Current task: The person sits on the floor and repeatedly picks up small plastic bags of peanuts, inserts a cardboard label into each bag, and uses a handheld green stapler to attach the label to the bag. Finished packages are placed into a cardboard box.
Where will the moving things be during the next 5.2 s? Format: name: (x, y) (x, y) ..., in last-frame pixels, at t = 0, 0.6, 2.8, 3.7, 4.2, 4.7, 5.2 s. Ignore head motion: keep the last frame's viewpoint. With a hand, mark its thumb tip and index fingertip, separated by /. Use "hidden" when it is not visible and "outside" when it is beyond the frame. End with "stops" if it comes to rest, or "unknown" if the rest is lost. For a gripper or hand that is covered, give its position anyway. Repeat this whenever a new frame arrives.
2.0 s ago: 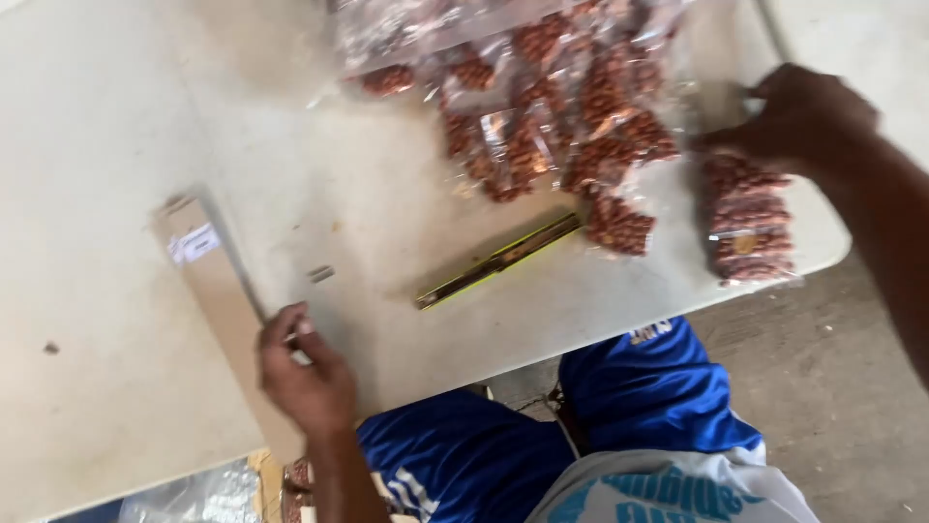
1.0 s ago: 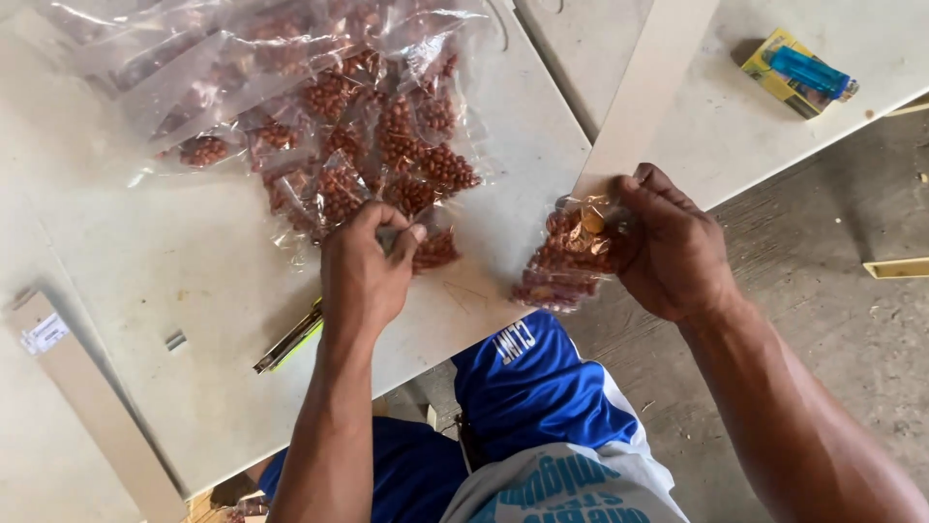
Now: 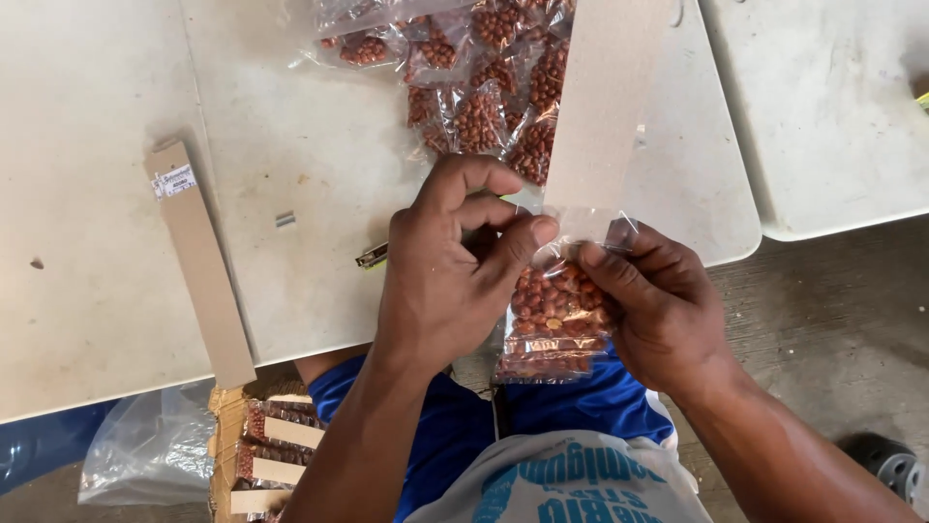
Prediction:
labeled cardboard strip with attached peanut bags: (588, 182) (591, 174) hidden (650, 162) stops
green stapler: (374, 256) (374, 256) (414, 270) (457, 267) (436, 272) (435, 271) (428, 271)
small bag of peanuts: (560, 291) (570, 280) hidden (654, 111) stops
small strip of staples: hidden hidden (331, 243) (331, 243) (334, 242) (381, 281) (388, 287)
left hand: (552, 228)/(517, 193) (387, 205)/(378, 187) (356, 289)/(351, 271) (383, 302)/(378, 293) (343, 276)/(331, 251) (376, 289)/(373, 289) (375, 289)/(374, 312)
right hand: (584, 254)/(595, 263) (597, 240)/(593, 243) unknown

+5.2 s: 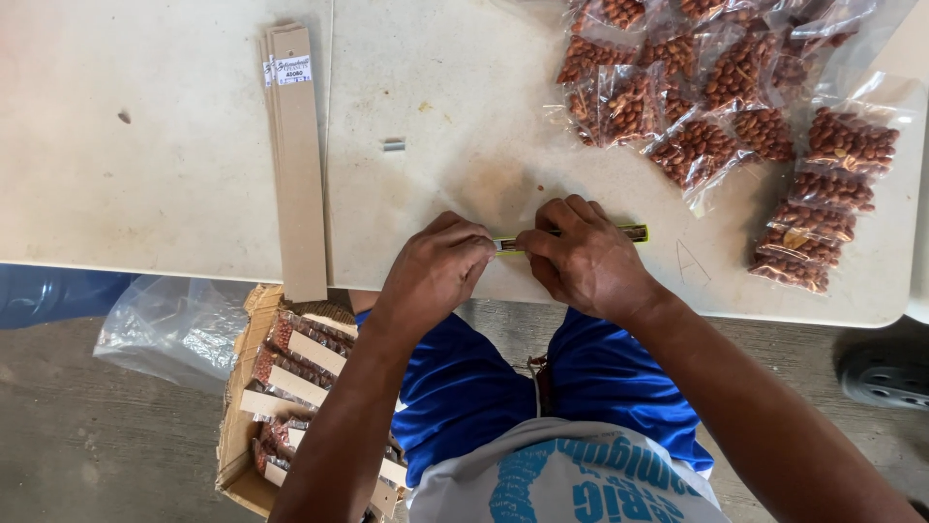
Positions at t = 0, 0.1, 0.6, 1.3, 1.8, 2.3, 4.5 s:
labeled cardboard strip with attached peanut bags: (830, 193) (830, 193) (830, 193) (830, 193) (830, 193) (868, 88) (837, 431)
green stapler: (540, 240) (537, 241) (536, 241) (525, 253) (438, 194) (432, 188) hidden
small bag of peanuts: (852, 139) (852, 139) (852, 139) (852, 139) (852, 139) (823, 131) outside
left hand: (488, 244)/(480, 266) (486, 246)/(477, 266) (478, 253)/(474, 247) (501, 276)/(494, 243) (470, 207)/(440, 175) (461, 204)/(422, 188) unknown
right hand: (531, 251)/(524, 250) (532, 251)/(523, 249) (531, 251)/(507, 248) (606, 277)/(611, 277) (748, 222)/(768, 192) (884, 88)/(878, 107) outside

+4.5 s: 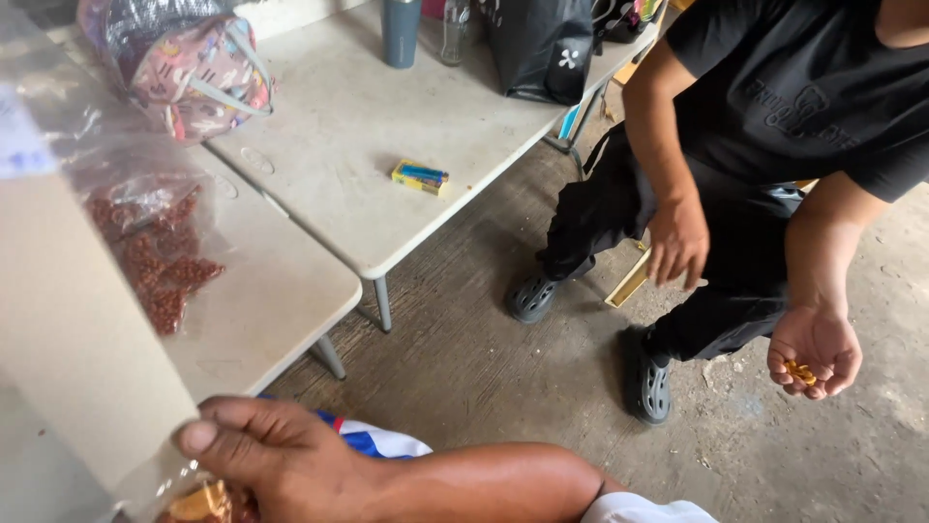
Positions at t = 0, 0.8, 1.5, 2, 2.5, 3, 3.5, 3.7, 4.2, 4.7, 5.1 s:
labeled cardboard strip with attached peanut bags: (94, 363) (154, 376) (141, 383) (162, 380) (149, 382) (206, 326) (98, 365) (87, 366) (36, 366) (4, 353) outside
small bag of peanuts: (196, 497) outside (229, 507) (249, 495) (239, 488) (273, 416) (188, 456) (184, 459) (151, 468) (141, 462) (153, 466)
right hand: (192, 435)/(208, 462) (225, 450)/(238, 477) (211, 464)/(179, 477) (230, 445)/(221, 461) (219, 443)/(209, 459) (262, 377)/(255, 394) (167, 415)/(161, 424) (161, 418)/(155, 430) (121, 427)/(105, 436) (99, 423)/(96, 432) (102, 427)/(125, 449)

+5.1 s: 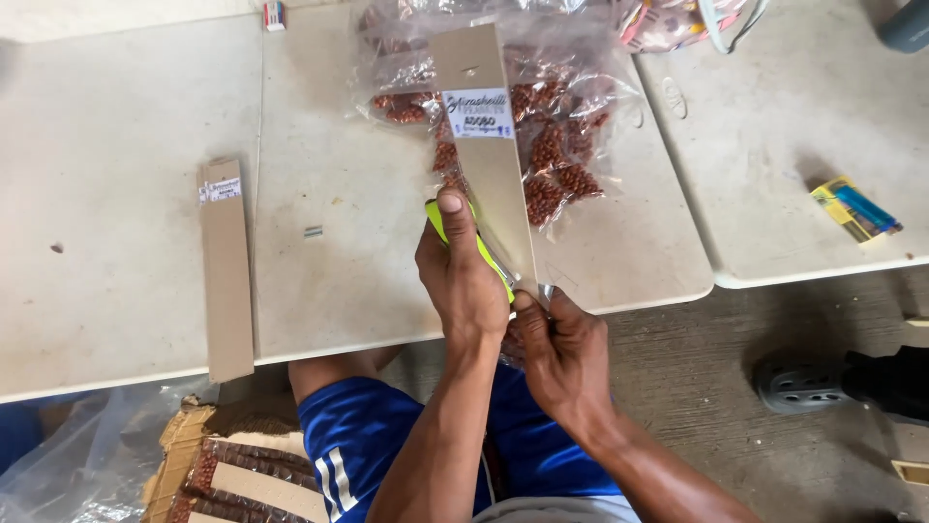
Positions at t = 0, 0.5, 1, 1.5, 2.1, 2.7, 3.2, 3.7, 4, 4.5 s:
labeled cardboard strip with attached peanut bags: (496, 196) (551, 245) (599, 360) (592, 351) (672, 278) (662, 200) (661, 203) (657, 188) (644, 194) (653, 191)
green stapler: (472, 250) (436, 258) (327, 261) (334, 261) (351, 265) (344, 268) (352, 273) (350, 264) stops
small bag of peanuts: (514, 343) (531, 351) (572, 401) (576, 385) (646, 320) (653, 225) (656, 229) (660, 214) stops
left hand: (443, 197)/(485, 184) (473, 228)/(458, 235) (332, 274)/(318, 269) (353, 270)/(323, 268) (372, 273)/(342, 262) (349, 273)/(329, 268) (370, 269)/(339, 259) (582, 161)/(574, 148) (558, 153)/(542, 125) (544, 161)/(532, 152)
right hand: (521, 299)/(517, 323) (555, 323)/(547, 339) (584, 387)/(566, 383) (591, 358)/(558, 370) (667, 294)/(630, 302) (668, 201)/(639, 203) (680, 198)/(634, 204) (690, 175)/(630, 190) (687, 178)/(628, 192) (693, 172)/(636, 189)

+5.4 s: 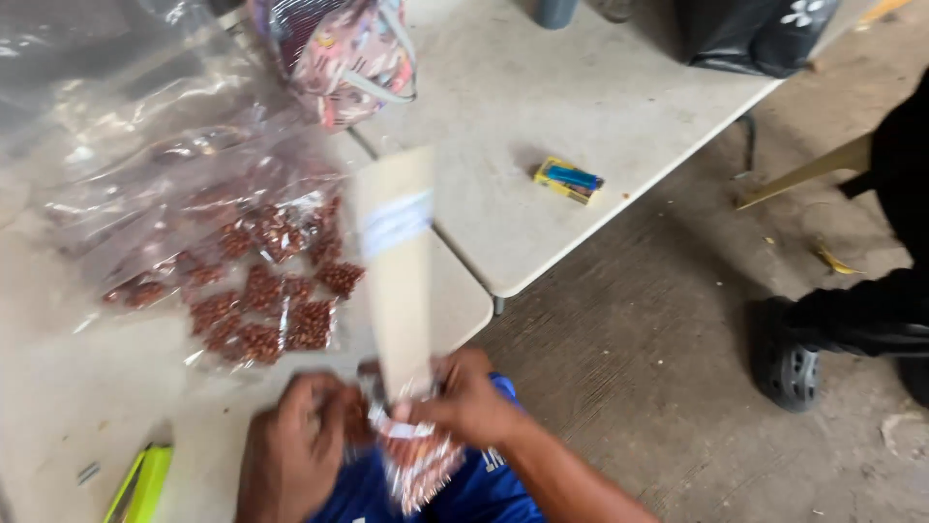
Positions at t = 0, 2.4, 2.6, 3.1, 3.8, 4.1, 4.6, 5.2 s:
labeled cardboard strip with attached peanut bags: (404, 327) (408, 343) (372, 347) (318, 369) (290, 375) (291, 376) (288, 374) (302, 370)
small bag of peanuts: (357, 414) (341, 497) (331, 510) (324, 483) (309, 486) (305, 486) (300, 482) (334, 467)
left hand: (343, 395)/(340, 393) (289, 504)/(308, 496) (315, 488)/(314, 479) (292, 446)/(262, 459) (277, 451)/(251, 456) (267, 450)/(248, 456) (256, 453)/(260, 445) (132, 477)/(104, 465)
right hand: (396, 416)/(384, 396) (422, 416)/(409, 414) (385, 419)/(373, 429) (344, 439)/(326, 441) (326, 438)/(325, 447) (326, 435)/(334, 449) (323, 429)/(324, 443) (338, 422)/(348, 438)

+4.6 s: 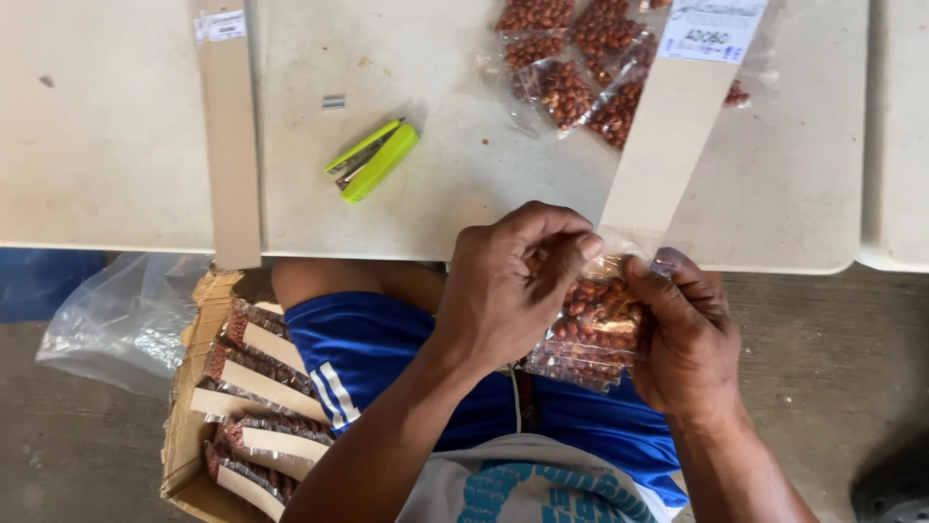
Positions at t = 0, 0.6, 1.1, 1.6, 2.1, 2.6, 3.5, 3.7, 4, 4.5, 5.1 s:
labeled cardboard strip with attached peanut bags: (653, 174) (650, 178) (638, 190) (585, 189) (604, 188) (563, 192) (541, 198) (579, 193) (687, 238) (702, 221) (641, 221)
green stapler: (373, 160) (380, 158) (434, 190) (524, 215) (500, 215) (511, 207) (497, 196) (524, 189) (508, 77) (520, 143) (520, 301)
small bag of peanuts: (597, 307) (600, 305) (592, 316) (555, 320) (564, 317) (541, 324) (529, 320) (539, 301) (608, 309) (617, 305) (605, 320)
small bag of peanuts: (566, 92) (566, 92) (566, 92) (566, 92) (566, 92) (566, 92) (566, 92) (566, 92) (566, 92) (568, 105) (564, 353)
left hand: (598, 247)/(591, 237) (425, 156)/(388, 116) (435, 168)/(440, 171) (540, 199)/(529, 186) (518, 210)/(500, 180) (519, 158)/(515, 201) (516, 143)/(524, 187) (551, 141)/(541, 167) (543, 106)/(501, 86) (528, 168)/(514, 133) (580, 313)/(592, 263)
right hand: (634, 265)/(639, 285) (635, 265)/(647, 294) (629, 276)/(636, 305) (584, 285)/(580, 299) (595, 278)/(591, 298) (549, 276)/(542, 282) (546, 270)/(534, 275) (570, 266)/(563, 277) (659, 294)/(671, 313) (679, 273)/(670, 278) (628, 278)/(620, 274)

